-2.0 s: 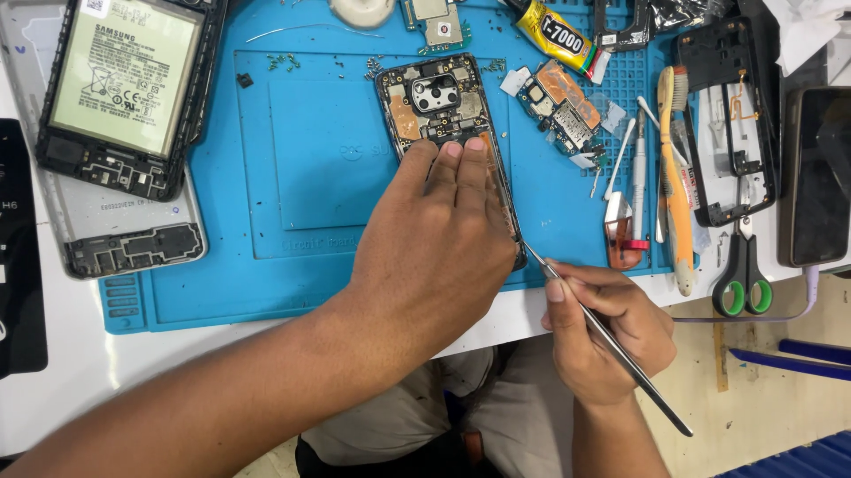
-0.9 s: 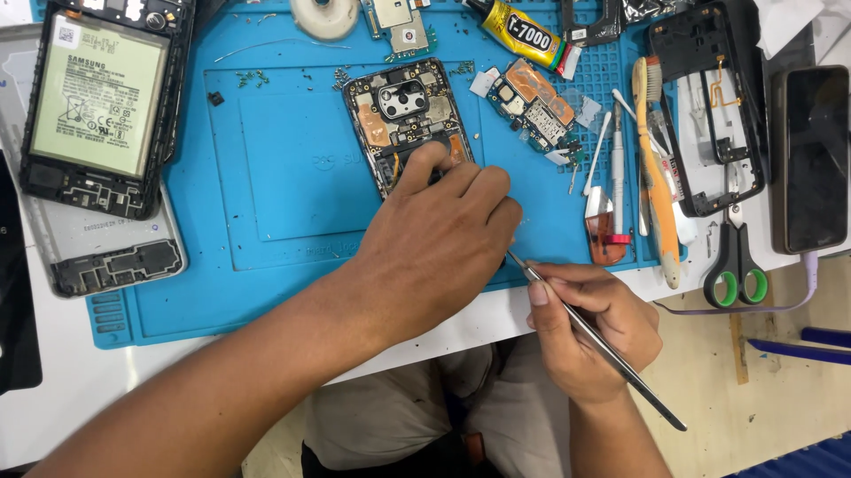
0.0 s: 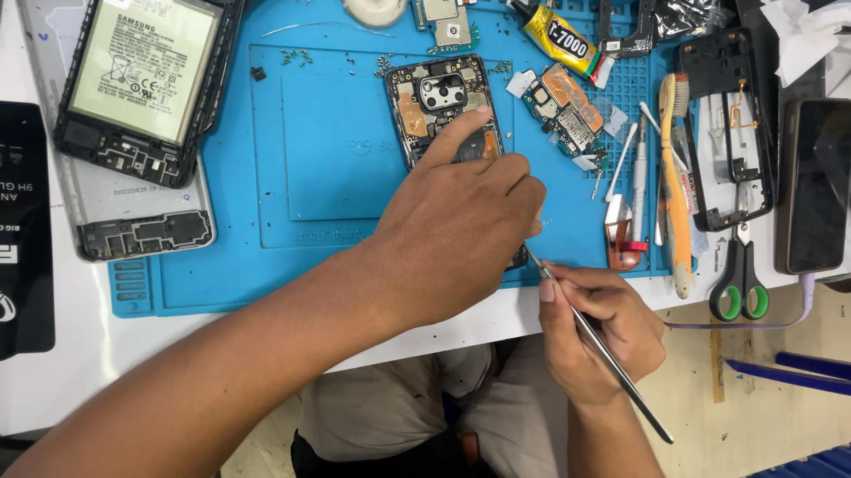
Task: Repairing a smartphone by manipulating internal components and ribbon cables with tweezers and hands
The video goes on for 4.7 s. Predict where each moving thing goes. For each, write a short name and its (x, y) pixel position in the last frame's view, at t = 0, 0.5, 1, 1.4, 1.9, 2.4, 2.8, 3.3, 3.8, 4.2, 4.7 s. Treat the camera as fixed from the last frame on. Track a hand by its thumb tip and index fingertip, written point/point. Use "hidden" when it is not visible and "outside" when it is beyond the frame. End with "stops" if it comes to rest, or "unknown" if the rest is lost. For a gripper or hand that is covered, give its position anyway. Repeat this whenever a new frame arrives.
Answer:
long metal tweezers: (598, 343) (603, 345) (588, 349) (596, 346) (598, 348) (597, 348) (585, 350) (577, 350) (581, 349) (595, 347) (609, 343)
left hand: (538, 217)/(515, 223) (525, 212)/(515, 227) (530, 219)/(512, 227) (526, 218)/(508, 228) (528, 221)/(511, 229) (523, 218)/(507, 232) (526, 217)/(508, 233) (515, 213)/(506, 234) (488, 211)/(502, 238) (499, 216)/(516, 232) (516, 214)/(526, 235)
right hand: (550, 279)/(565, 302) (555, 283)/(571, 303) (548, 282)/(561, 307) (560, 287)/(571, 303) (552, 289)/(572, 300) (551, 285)/(568, 297) (548, 284)/(558, 304) (548, 286)/(556, 307) (553, 282)/(559, 307) (557, 287)/(571, 302) (568, 287)/(582, 297)

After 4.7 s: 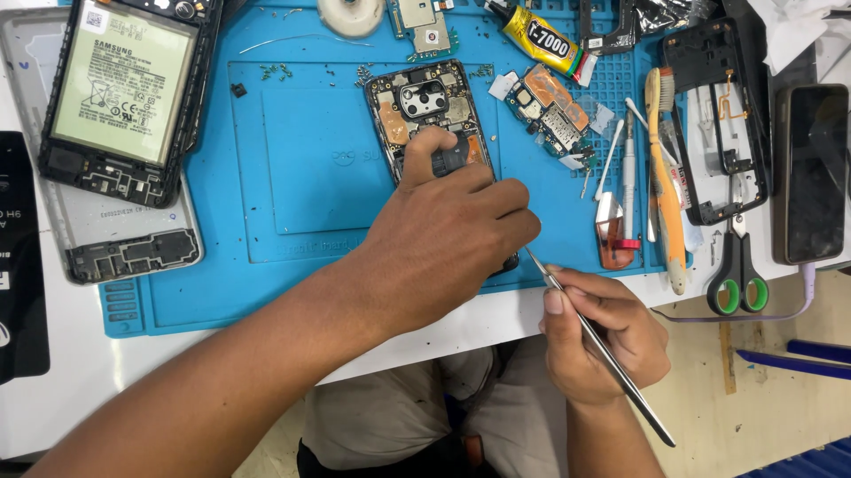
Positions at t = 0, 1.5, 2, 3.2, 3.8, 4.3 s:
long metal tweezers: (600, 347) (593, 339) (592, 338) (589, 342) (579, 347) (578, 341)
left hand: (501, 219)/(513, 240) (495, 216)/(488, 214) (496, 263)/(475, 227) (496, 259)/(473, 226) (501, 254)/(478, 221) (502, 255)/(492, 213)
right hand: (557, 290)/(572, 300) (543, 279)/(558, 293) (543, 278)/(555, 293) (543, 279)/(555, 293) (536, 280)/(547, 296) (532, 281)/(551, 288)

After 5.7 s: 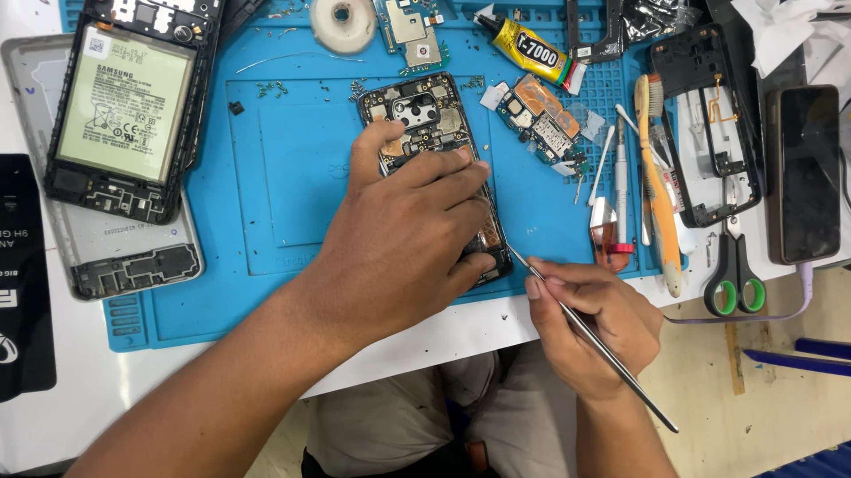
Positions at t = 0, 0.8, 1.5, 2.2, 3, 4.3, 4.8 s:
right hand: (534, 277)/(550, 295) (536, 278)/(552, 295) (527, 271)/(541, 289) (534, 274)/(552, 293) (526, 270)/(540, 286) (525, 265)/(538, 279) (535, 278)/(553, 300)

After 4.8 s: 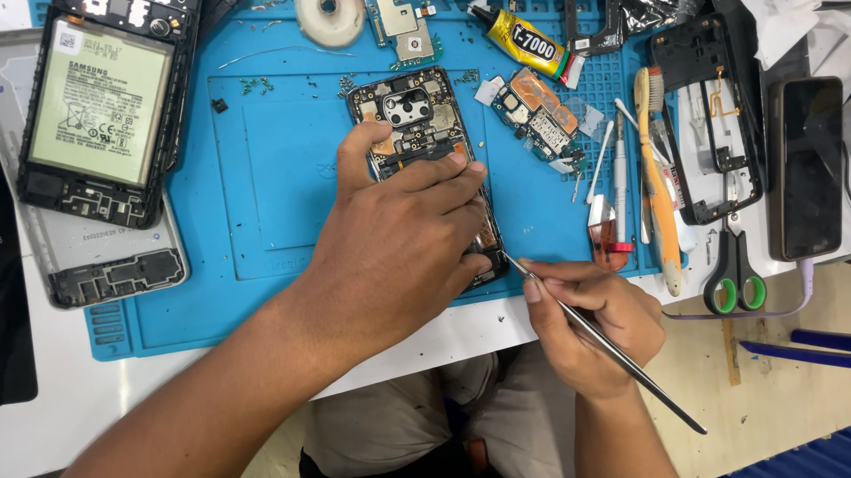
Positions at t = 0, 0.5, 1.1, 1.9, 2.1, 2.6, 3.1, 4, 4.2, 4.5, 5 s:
long metal tweezers: (605, 343) (602, 341) (597, 343) (591, 340) (595, 339) (594, 340) (591, 341) (578, 349) (574, 351) (576, 344) (586, 342)
right hand: (533, 278)/(551, 301) (533, 277)/(552, 300) (530, 278)/(545, 297) (531, 274)/(545, 293) (530, 274)/(547, 293) (529, 275)/(545, 296) (532, 274)/(546, 296) (519, 277)/(539, 292) (517, 280)/(534, 291) (521, 273)/(539, 290) (527, 271)/(546, 291)

